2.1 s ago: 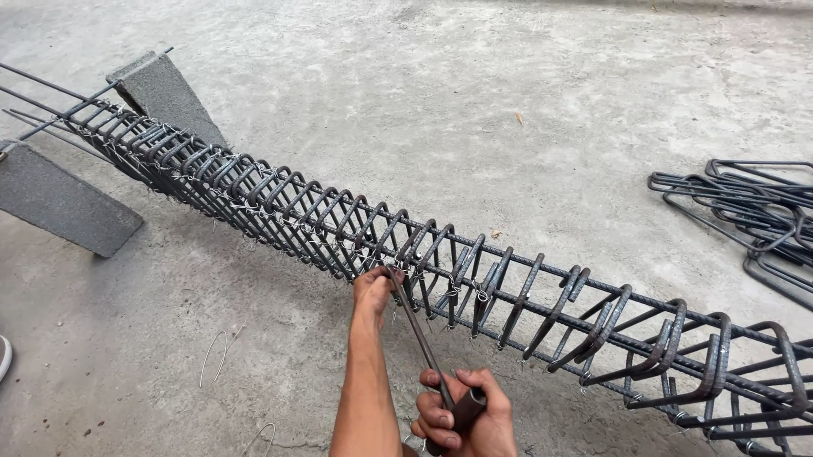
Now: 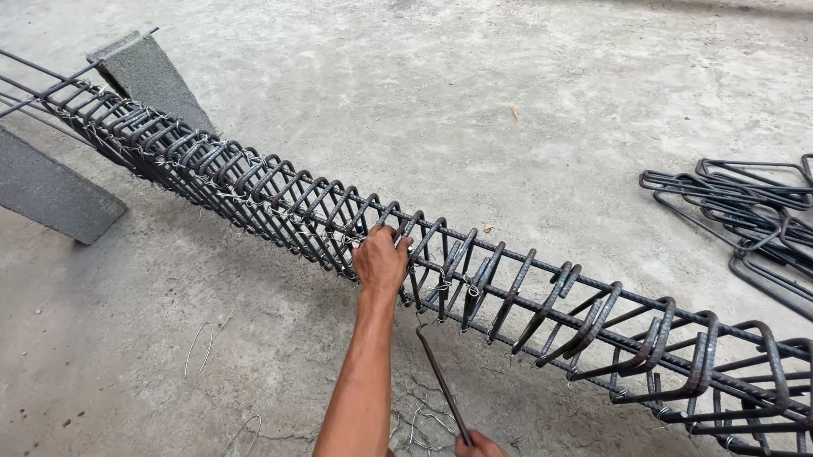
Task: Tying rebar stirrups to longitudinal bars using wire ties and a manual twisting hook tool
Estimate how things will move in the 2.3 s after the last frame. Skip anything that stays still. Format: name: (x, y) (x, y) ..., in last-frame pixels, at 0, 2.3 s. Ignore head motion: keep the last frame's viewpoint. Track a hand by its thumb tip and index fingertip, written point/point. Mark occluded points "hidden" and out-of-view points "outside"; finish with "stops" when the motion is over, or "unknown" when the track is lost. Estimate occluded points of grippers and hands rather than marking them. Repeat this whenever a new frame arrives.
left hand: (407, 243)/(393, 236) (425, 240)/(410, 248)
right hand: (464, 438)/(464, 432) (449, 444)/(448, 443)

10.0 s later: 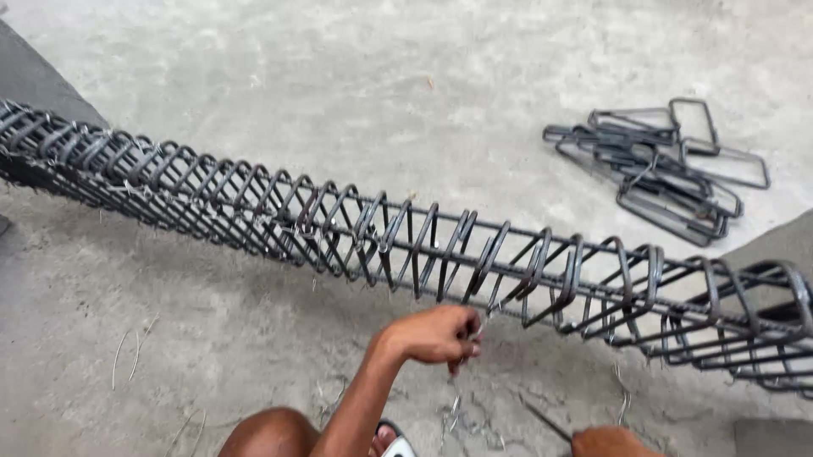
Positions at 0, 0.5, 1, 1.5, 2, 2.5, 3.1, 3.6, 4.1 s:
T-handle metal twisting hook: (550, 425) (536, 394) (504, 424) (488, 439) (494, 417) (502, 416) (497, 374) stops
silver wire tie: (475, 333) (476, 328) (451, 316) (475, 361) (445, 306) (456, 307) (470, 309) (448, 289) (424, 272)
left hand: (475, 353)/(471, 347) (465, 334)/(467, 322) (446, 355)/(440, 339) (476, 356)/(476, 345) (437, 340)/(434, 325) (401, 356)/(403, 354) (475, 294)/(469, 309) (399, 246)/(393, 254) (405, 242)/(405, 248)
right hand: (578, 423)/(590, 437) (536, 451)/(572, 450) outside (488, 397)/(483, 413) (484, 437)/(493, 407) outside (485, 340)/(486, 333) (457, 316)/(458, 325) (431, 288)/(426, 283)

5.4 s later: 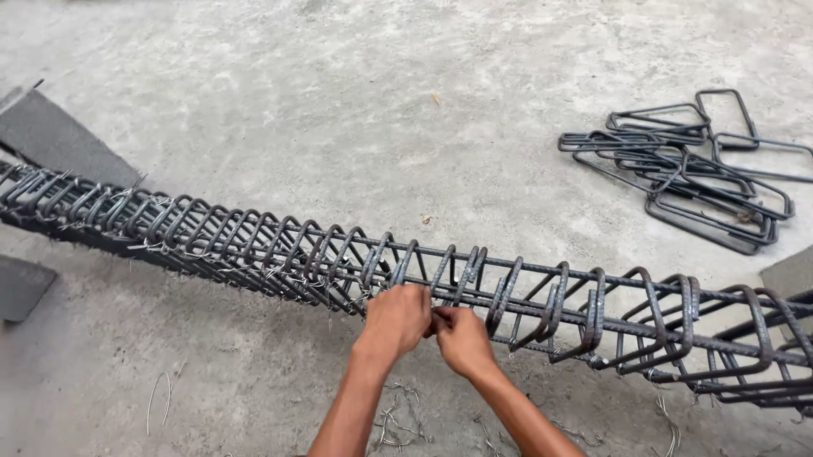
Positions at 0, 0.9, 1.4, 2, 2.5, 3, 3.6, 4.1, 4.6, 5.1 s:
T-handle metal twisting hook: hidden (527, 442) (517, 424) (497, 384) (491, 380) (491, 369) (486, 365) (481, 372) (481, 383) (462, 387)
silver wire tie: (432, 312) (429, 290) (423, 288) (418, 294) (417, 294) (416, 293) (414, 292) (420, 297) stops
left hand: (425, 294)/(413, 315) (443, 318)/(419, 313) (429, 311)/(419, 306) (432, 313)/(422, 295) (432, 310)/(422, 302) (431, 316)/(416, 289) (425, 314)/(415, 286) (428, 314)/(419, 275) (420, 319)/(419, 283) (406, 304)/(421, 287)
right hand: (439, 323)/(427, 327) (509, 454)/outside unknown

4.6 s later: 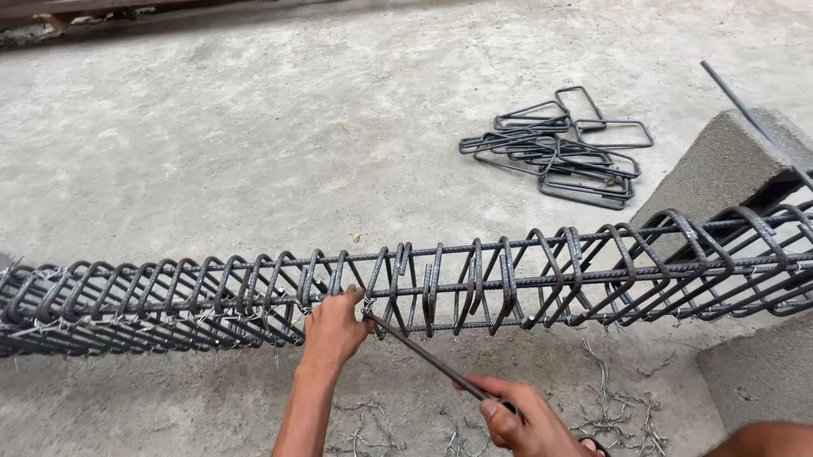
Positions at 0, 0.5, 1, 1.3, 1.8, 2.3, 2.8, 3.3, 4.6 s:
T-handle metal twisting hook: (434, 361) (420, 380) (417, 372) (424, 374) (424, 378) (427, 384) (440, 375) (432, 380) (427, 375)
left hand: (367, 325)/(359, 292) (351, 316)/(362, 297) (350, 315)/(351, 304) (361, 276)/(347, 275) (367, 269)/(361, 282) (374, 267)/(365, 283) (341, 264)/(332, 272) (358, 331)/(352, 329) (362, 325)/(360, 330)
right hand: (490, 400)/(461, 390) (470, 452)/(448, 422) (489, 422)/(442, 423) (483, 433)/(464, 426) (479, 449)/(476, 431) (487, 447)/(472, 425) (490, 436)/(484, 422) (471, 442)/(465, 401) (468, 435)/(449, 414)

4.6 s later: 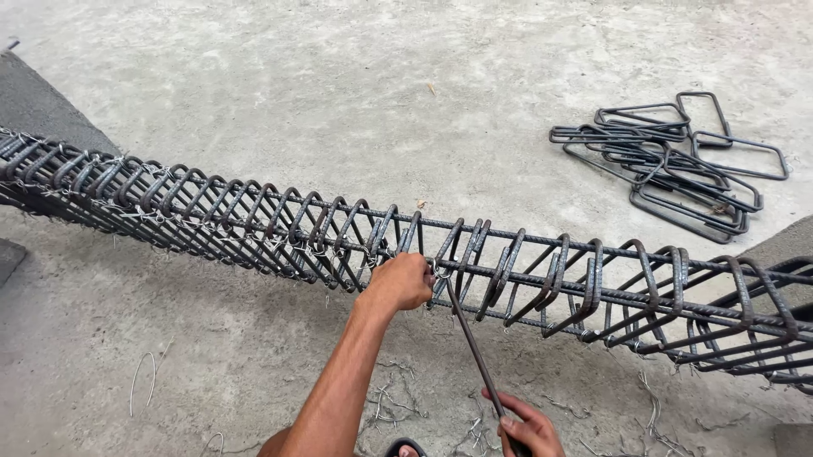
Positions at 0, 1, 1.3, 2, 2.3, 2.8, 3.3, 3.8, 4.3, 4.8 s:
T-handle metal twisting hook: (475, 353) (478, 352) (467, 341) (464, 336) (452, 341) (466, 344) (462, 351) (459, 361) (463, 352) (464, 354)
left hand: (425, 288)/(422, 292) (419, 283)/(415, 282) (420, 284)/(416, 284) (416, 284)/(415, 283) (416, 286)/(417, 283) (424, 277)/(422, 288) (442, 282)/(424, 283) (430, 277)/(426, 290) (429, 279)/(427, 287) (452, 282)/(426, 296)
right hand: (504, 422)/(488, 396) (561, 410)/(502, 386) (533, 381)/(503, 388) (507, 353)/(483, 371) (462, 372)/(450, 386) (483, 385)/(492, 385) (479, 442)/(485, 400) (477, 434)/(465, 427) (507, 434)/(486, 424) (500, 425)/(487, 419)

